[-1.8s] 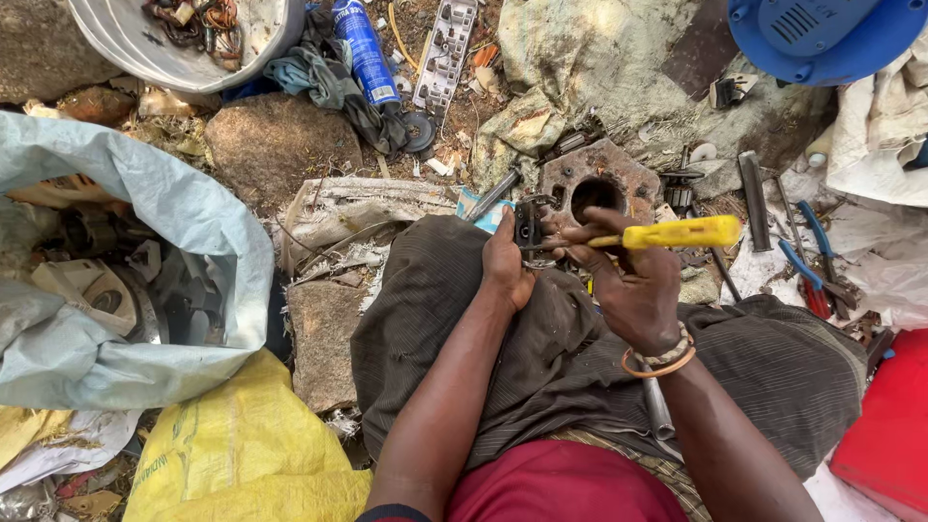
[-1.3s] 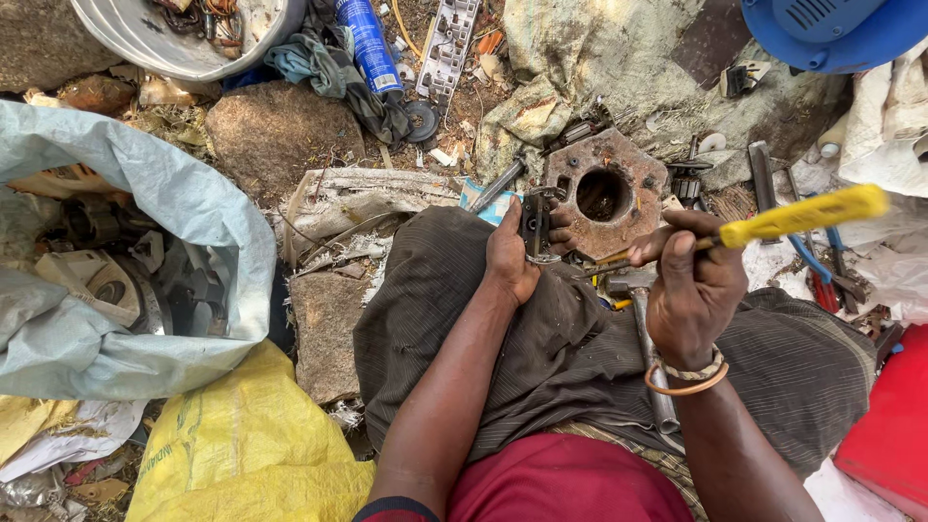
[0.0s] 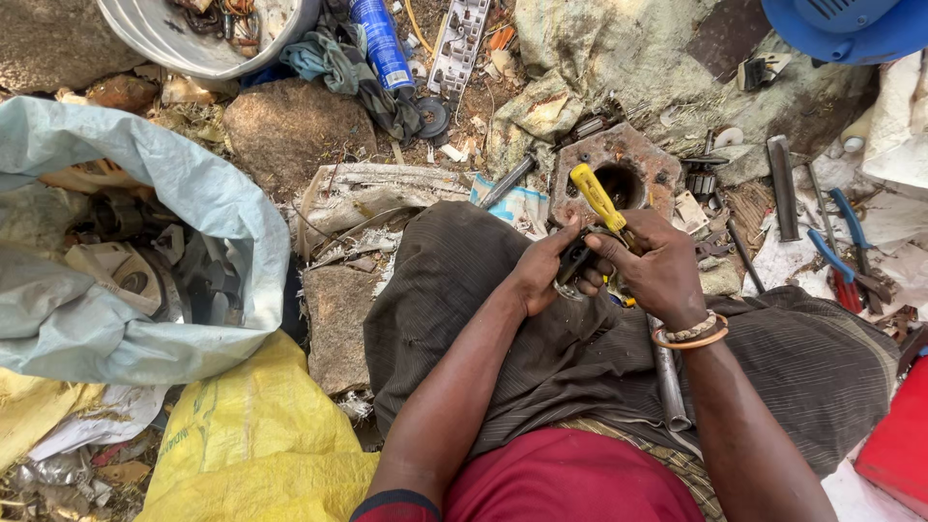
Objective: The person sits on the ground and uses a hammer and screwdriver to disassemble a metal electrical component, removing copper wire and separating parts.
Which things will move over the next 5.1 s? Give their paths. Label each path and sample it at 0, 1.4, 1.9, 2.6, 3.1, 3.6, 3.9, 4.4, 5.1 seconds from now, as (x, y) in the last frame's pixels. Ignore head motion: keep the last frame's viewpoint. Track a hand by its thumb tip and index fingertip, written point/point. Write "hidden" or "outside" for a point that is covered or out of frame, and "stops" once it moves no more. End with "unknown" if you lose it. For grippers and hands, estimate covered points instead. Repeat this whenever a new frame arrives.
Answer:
yellow-handled screwdriver: (612, 218) (737, 253) (753, 279) (773, 254) (755, 253) (731, 262) (743, 263) (729, 266) (707, 249)
left hand: (571, 218)/(605, 242) (554, 215)/(582, 233) (561, 213)/(584, 232) (559, 211)/(584, 229) (560, 212)/(581, 229) (559, 216)/(580, 232) (563, 215)/(581, 233) (564, 215)/(582, 230) (557, 214)/(575, 224)
right hand: (594, 243)/(605, 222) (722, 251)/(731, 231) (742, 278)/(842, 269) (767, 258)/(854, 254) (751, 257)/(865, 230) (748, 268)/(797, 252) (772, 278)/(799, 249) (753, 285)/(756, 267) (658, 246)/(690, 214)

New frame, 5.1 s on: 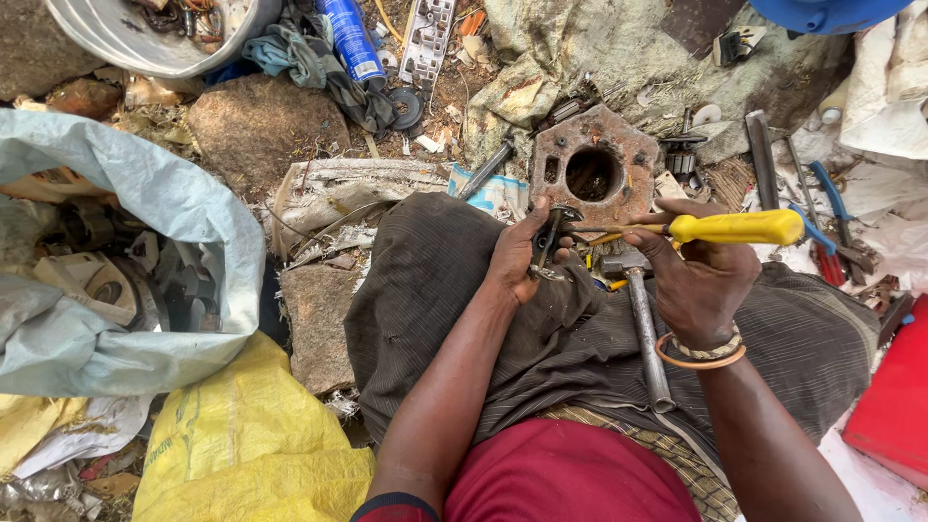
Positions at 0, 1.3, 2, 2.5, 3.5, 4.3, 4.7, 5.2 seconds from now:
yellow-handled screwdriver: (684, 229) (623, 222) (714, 231) (623, 249) (719, 257) (709, 239) (695, 242) (707, 231)
black electrical component: (550, 239) (531, 240) (548, 235) (604, 245) (549, 228) stops
curved silver metal bracket: (545, 270) (526, 267) (545, 268) (547, 265) stops
left hand: (539, 202)/(558, 210) (523, 207)/(544, 215) (539, 198)/(557, 214) (626, 245)/(610, 230) (532, 182)/(562, 199) (534, 187)/(561, 207) stops
right hand: (636, 229)/(666, 195) (593, 231)/(596, 220) (657, 223)/(663, 217) (631, 236)/(612, 234) (725, 262)/(772, 211) (736, 247)/(816, 244) (713, 245)/(795, 252) (744, 227)/(777, 217)

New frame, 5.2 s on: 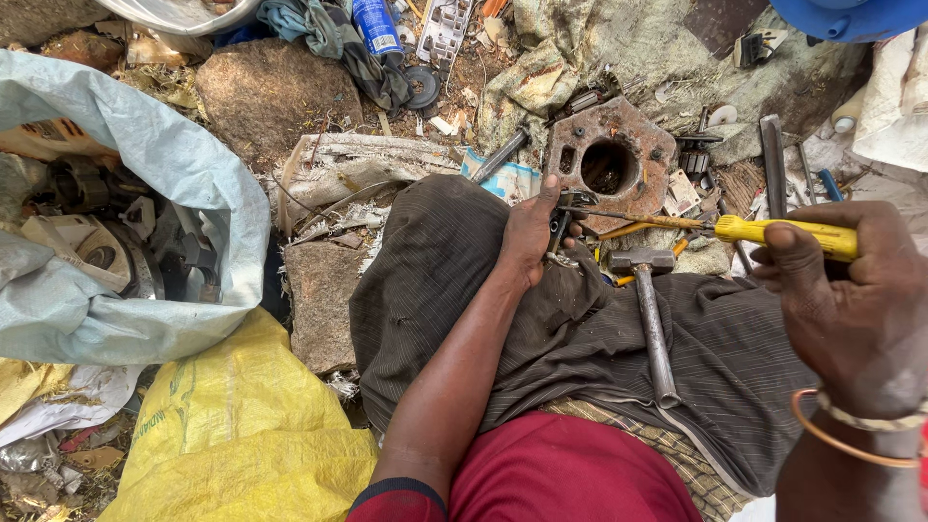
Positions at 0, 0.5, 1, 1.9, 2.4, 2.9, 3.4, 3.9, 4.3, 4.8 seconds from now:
yellow-handled screwdriver: (728, 228) (735, 238) (708, 205) (712, 190) (715, 191) (716, 188) (811, 218) (616, 267) (634, 259) (645, 259)
black electrical component: (561, 225) (565, 230) (561, 230) (561, 227) (563, 227) (562, 229) (560, 227) (576, 238) (593, 236) (605, 239)
curved silver metal bracket: (560, 257) (560, 262) (557, 260) (559, 258) (559, 258) (560, 259) (555, 260) (575, 270) (579, 221) (589, 217)
left hand: (550, 180)/(571, 207) (555, 181)/(575, 209) (549, 181)/(570, 207) (553, 180)/(573, 206) (554, 179)/(573, 206) (554, 179)/(573, 207) (549, 180)/(572, 207) (548, 190)/(591, 197) (557, 200)/(591, 208) (568, 221)/(575, 216)
right hand: (768, 225)/(800, 217) (772, 260)/(787, 232) (650, 200)/(684, 178) (655, 198)/(692, 154) (650, 196)/(695, 153) (645, 193)/(694, 148) (753, 188)/(761, 180) (595, 249)/(593, 239) (605, 256)/(623, 243) (617, 255)/(632, 240)

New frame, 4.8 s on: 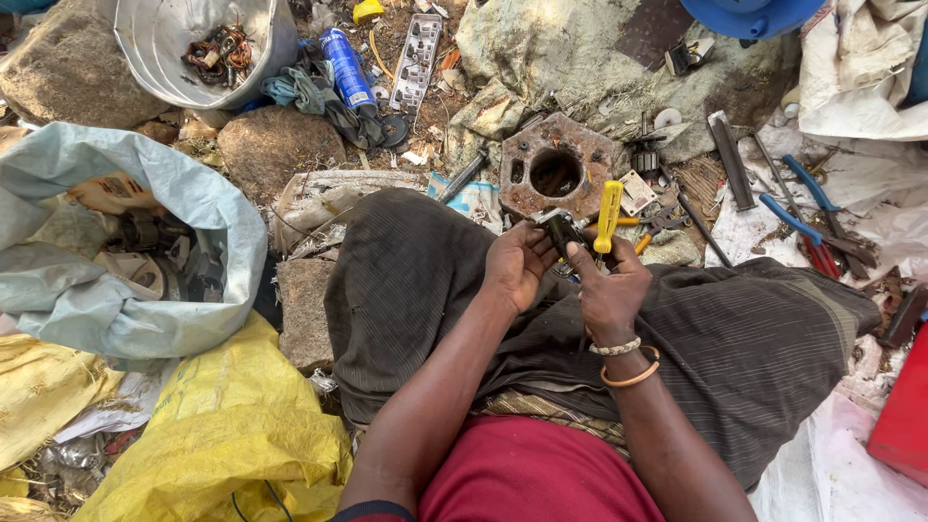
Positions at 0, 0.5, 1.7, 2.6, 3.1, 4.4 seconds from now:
yellow-handled screwdriver: (602, 249) (604, 252) (619, 257) (611, 264) (622, 262) (621, 264)
curved silver metal bracket: (548, 218) (554, 215) (572, 218) (573, 220) stops
left hand: (534, 226)/(541, 221) (552, 233)/(545, 220) (478, 219)/(468, 208) (579, 230)/(553, 201) (577, 246)/(555, 236) (520, 207)/(510, 206)
right hand: (573, 247)/(589, 233) (572, 249)/(584, 237) (589, 248)/(603, 240) (589, 253)/(603, 230) (596, 243)/(610, 238) (601, 242)/(608, 246)

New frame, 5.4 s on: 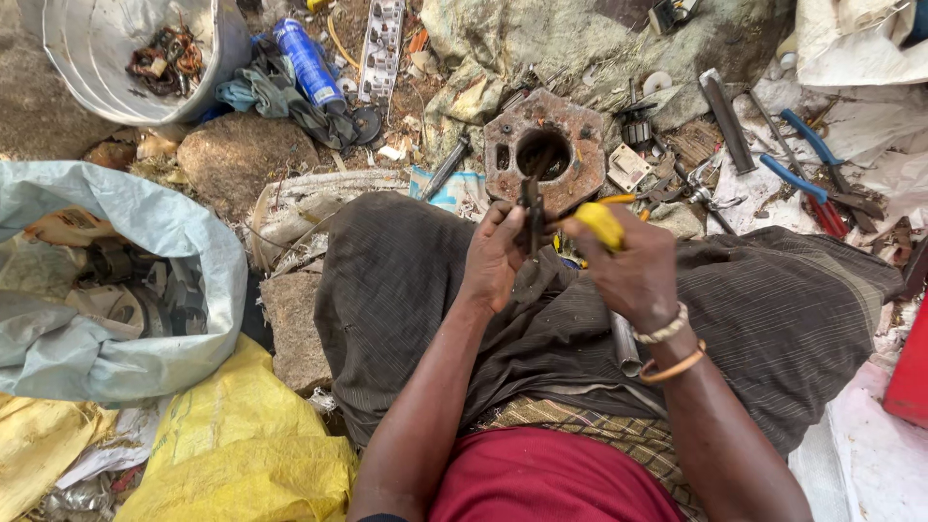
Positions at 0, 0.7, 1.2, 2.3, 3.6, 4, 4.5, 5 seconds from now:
yellow-handled screwdriver: (600, 229) (680, 197) (636, 224) (605, 240) (615, 244) (628, 252) (678, 234) (703, 235)
black electrical component: (532, 218) (655, 165) (603, 198) (554, 223) (566, 219) (582, 225) (590, 209) (632, 191)
left hand: (513, 212)/(521, 214) (518, 397)/(511, 375) (503, 344)/(496, 327) (551, 224)/(543, 185) (552, 233)/(554, 197) (563, 242)/(561, 226) (524, 223)/(521, 210) (277, 260)/(259, 258)
right hand: (576, 226)/(584, 221) (642, 183)/(649, 185) (598, 214)/(606, 209) (573, 235)/(576, 224) (572, 241)/(583, 204) (585, 240)/(591, 209) (625, 215)/(627, 190) (674, 201)/(673, 186)

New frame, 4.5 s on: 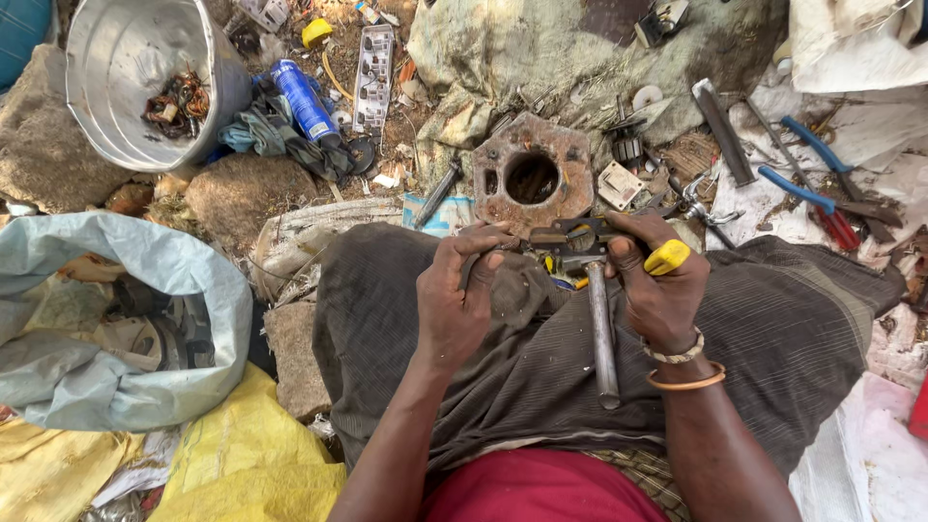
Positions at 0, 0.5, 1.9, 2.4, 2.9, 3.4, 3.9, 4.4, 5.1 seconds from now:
yellow-handled screwdriver: (660, 261) (689, 259) (598, 280) (609, 275) (612, 271) (624, 264) (629, 262) (616, 280) (639, 259)
black electrical component: (568, 238) (617, 215) (553, 260) (552, 257) (565, 254) (552, 246) (557, 243) (561, 258) (564, 235)
left hand: (502, 254)/(499, 241) (269, 296)/(252, 294) (531, 270)/(530, 255) (537, 268)/(529, 253) (554, 266)/(548, 253) (387, 269)/(380, 261) (388, 277)/(372, 260) (538, 271)/(536, 252) (158, 305)/(97, 302)
right hand: (606, 243)/(607, 217) (658, 226)/(658, 209) (564, 269)/(564, 245) (567, 266)/(569, 246) (571, 261)/(574, 244) (581, 250)/(589, 230) (585, 250)/(596, 227) (569, 269)/(581, 245) (594, 242)/(607, 221)

